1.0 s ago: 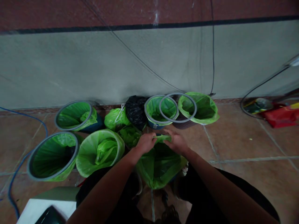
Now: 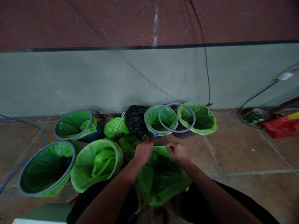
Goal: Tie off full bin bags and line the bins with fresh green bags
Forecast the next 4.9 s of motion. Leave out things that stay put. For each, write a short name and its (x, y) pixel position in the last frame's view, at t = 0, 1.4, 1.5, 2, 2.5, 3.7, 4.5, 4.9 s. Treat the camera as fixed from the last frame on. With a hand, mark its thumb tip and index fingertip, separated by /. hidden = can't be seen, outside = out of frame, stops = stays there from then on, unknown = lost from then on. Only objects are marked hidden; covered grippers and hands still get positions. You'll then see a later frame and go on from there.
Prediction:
green bin bag: (161, 175) (165, 180) (165, 180) (165, 181) (168, 181) (162, 185) (164, 182) (167, 185)
left hand: (151, 148)/(152, 150) (144, 147)/(147, 144) (146, 147)/(148, 144) (149, 148)/(150, 146) (149, 146)/(150, 147) (154, 151)/(156, 152) (151, 146)/(153, 146) (152, 149)/(158, 150)
right hand: (168, 148)/(166, 150) (174, 158)/(176, 155) (172, 157)/(172, 149) (171, 150)/(170, 152) (168, 154)/(168, 144) (160, 155)/(158, 146) (168, 147)/(169, 148) (163, 148)/(161, 147)

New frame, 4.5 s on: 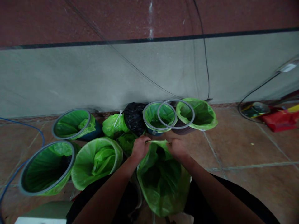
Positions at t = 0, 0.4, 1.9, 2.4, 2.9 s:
green bin bag: (163, 177) (166, 181) (160, 162) (159, 161) (166, 177)
left hand: (150, 143)/(152, 143) (151, 146)/(156, 147) (125, 150)/(125, 148) (131, 147)/(132, 145) (132, 146)/(134, 145)
right hand: (167, 144)/(168, 144) (161, 145)/(159, 144) (196, 155)/(194, 156) unknown

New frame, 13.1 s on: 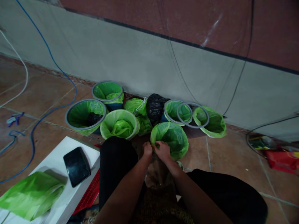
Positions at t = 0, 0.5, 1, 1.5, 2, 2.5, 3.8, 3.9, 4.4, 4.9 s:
green bin bag: (170, 140) (170, 140) (168, 140) (169, 139) (170, 139) (170, 139) (170, 139) (170, 139) (170, 143) (168, 146)
right hand: (154, 146)/(155, 144) (155, 144)/(153, 143) (164, 145)/(163, 144) (165, 154)/(163, 150) (164, 150)/(161, 151) (164, 151)/(162, 153) (166, 158)/(163, 156) (164, 158)/(160, 156) (171, 132)/(170, 130) (177, 130)/(176, 129)

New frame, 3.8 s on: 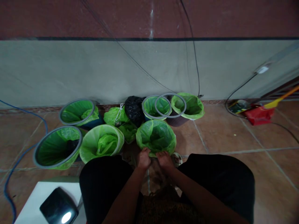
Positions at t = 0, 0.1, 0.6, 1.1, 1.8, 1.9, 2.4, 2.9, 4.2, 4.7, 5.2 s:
green bin bag: (156, 138) (156, 138) (155, 143) (157, 145) stops
left hand: (147, 156)/(152, 152) (145, 156)/(151, 150) (131, 138)/(132, 134) (140, 135)/(140, 133) (143, 128)/(140, 124) (144, 128)/(142, 125) (144, 132)/(145, 132) (146, 128)/(146, 128) (154, 126)/(155, 125) (165, 124)/(163, 127) (157, 125)/(159, 122)
right hand: (158, 158)/(155, 157) (156, 158)/(153, 157) (153, 131)/(152, 129) (161, 126)/(160, 125) (157, 124)/(157, 121) (155, 124)/(154, 123) (156, 129)/(155, 128) (154, 127)/(153, 126) (169, 137)/(168, 137) (169, 127)/(166, 131) (167, 132)/(166, 131)

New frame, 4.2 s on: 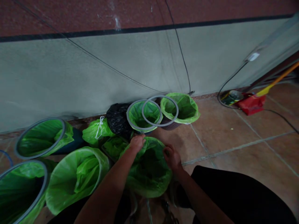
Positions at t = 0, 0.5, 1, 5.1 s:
green bin bag: (149, 167) (148, 168) (149, 167) (142, 157)
left hand: (145, 141)/(146, 139) (156, 137)/(155, 140) (147, 141)/(150, 136) (125, 156)/(123, 155)
right hand: (163, 153)/(162, 153) (161, 140)/(159, 145) (160, 146)/(160, 144) unknown

